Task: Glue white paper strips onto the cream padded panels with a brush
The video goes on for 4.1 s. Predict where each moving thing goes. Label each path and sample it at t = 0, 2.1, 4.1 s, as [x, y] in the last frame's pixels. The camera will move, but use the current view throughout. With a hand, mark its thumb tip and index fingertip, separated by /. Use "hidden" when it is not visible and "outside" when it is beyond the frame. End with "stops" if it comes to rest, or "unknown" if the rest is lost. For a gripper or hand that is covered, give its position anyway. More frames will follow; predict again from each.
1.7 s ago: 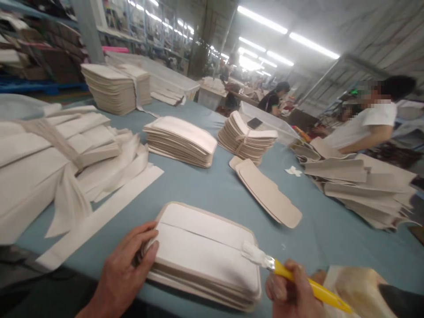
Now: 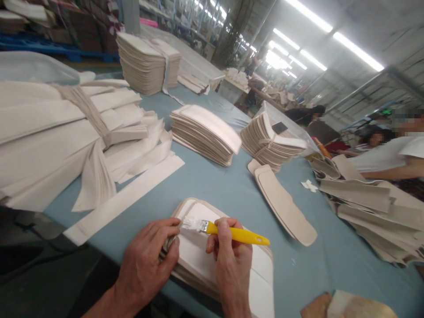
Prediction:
yellow-handled glue brush: [225, 231] outside [332, 306]
right hand: [222, 216]/[216, 230] [333, 304]/outside [323, 283]/[306, 290]

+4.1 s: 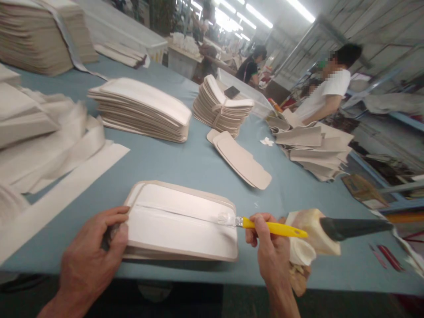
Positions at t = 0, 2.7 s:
yellow-handled glue brush: [264, 226] [276, 241]
right hand: [255, 213]/[249, 223] [276, 233]/[267, 243]

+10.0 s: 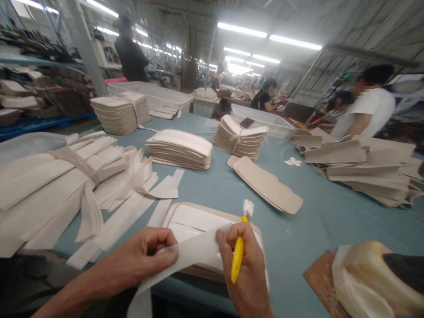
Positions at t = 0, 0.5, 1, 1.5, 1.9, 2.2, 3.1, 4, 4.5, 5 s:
yellow-handled glue brush: [240, 242] [279, 260] [259, 244] [195, 233] [189, 222] [188, 220] [185, 216] stops
white paper strip: [182, 254] [202, 248] [203, 244] [195, 238] [187, 237] [186, 237] [183, 233] [188, 234] stops
left hand: [182, 255]/[169, 264] [158, 241]/[148, 254] [171, 257]/[165, 279] [162, 247]/[163, 252] [150, 246]/[157, 244] [150, 244]/[157, 242] [152, 240]/[163, 234] [168, 247]/[172, 224] [165, 244]/[171, 225] [166, 244]/[172, 223]
right hand: [222, 230]/[229, 248] [253, 247]/[265, 262] [227, 251]/[238, 268] [181, 233]/[185, 243] [181, 224]/[182, 228] [182, 223]/[181, 226] stops

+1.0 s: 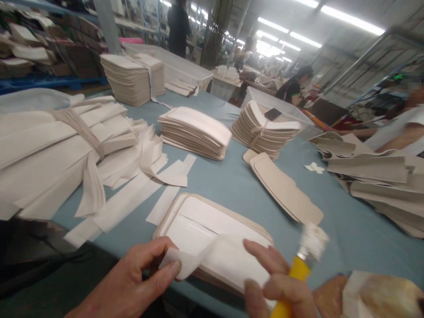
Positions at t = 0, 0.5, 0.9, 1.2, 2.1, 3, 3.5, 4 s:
yellow-handled glue brush: [296, 276] [208, 237] [201, 219] [199, 216] [196, 211] stops
white paper strip: [215, 250] [208, 242] [197, 237] [196, 236] [193, 232] [198, 233] stops
left hand: [179, 261]/[169, 280] [168, 243]/[168, 247] [154, 238]/[163, 238] [154, 235]/[163, 235] [157, 231]/[170, 227] [174, 242]/[181, 217] [171, 238]/[180, 219] [172, 238]/[181, 216]
right hand: [249, 271]/[261, 296] [192, 232]/[195, 244] [191, 220]/[191, 224] [192, 217]/[190, 221] [196, 219]/[187, 216] [193, 217]/[185, 217] stops

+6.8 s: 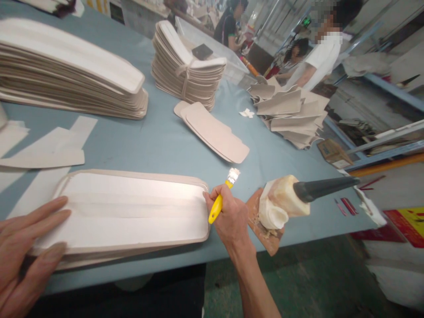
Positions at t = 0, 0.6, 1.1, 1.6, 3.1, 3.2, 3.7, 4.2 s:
yellow-handled glue brush: [223, 195] [140, 237] [60, 246] [181, 228] [213, 234] [204, 229] [108, 179] [161, 185]
right hand: [210, 193]/[213, 200] [105, 243]/[116, 236] [3, 272]/[41, 229] [156, 238]/[165, 223] [186, 235]/[196, 219] [173, 229]/[184, 214] [80, 203]/[86, 180] [135, 198]/[143, 182]

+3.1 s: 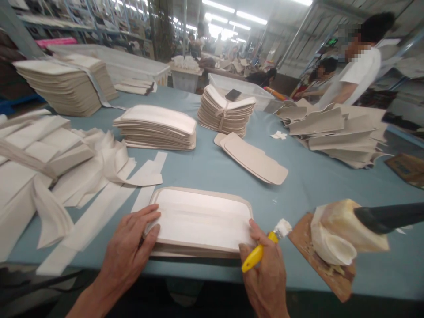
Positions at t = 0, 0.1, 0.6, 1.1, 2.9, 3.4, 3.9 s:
yellow-handled glue brush: [266, 246] [259, 237] [182, 192] [216, 199] hidden hidden [295, 245]
right hand: [242, 243]/[248, 231] [232, 234]/[239, 222] [167, 208]/[171, 192] [198, 208]/[204, 195] unknown

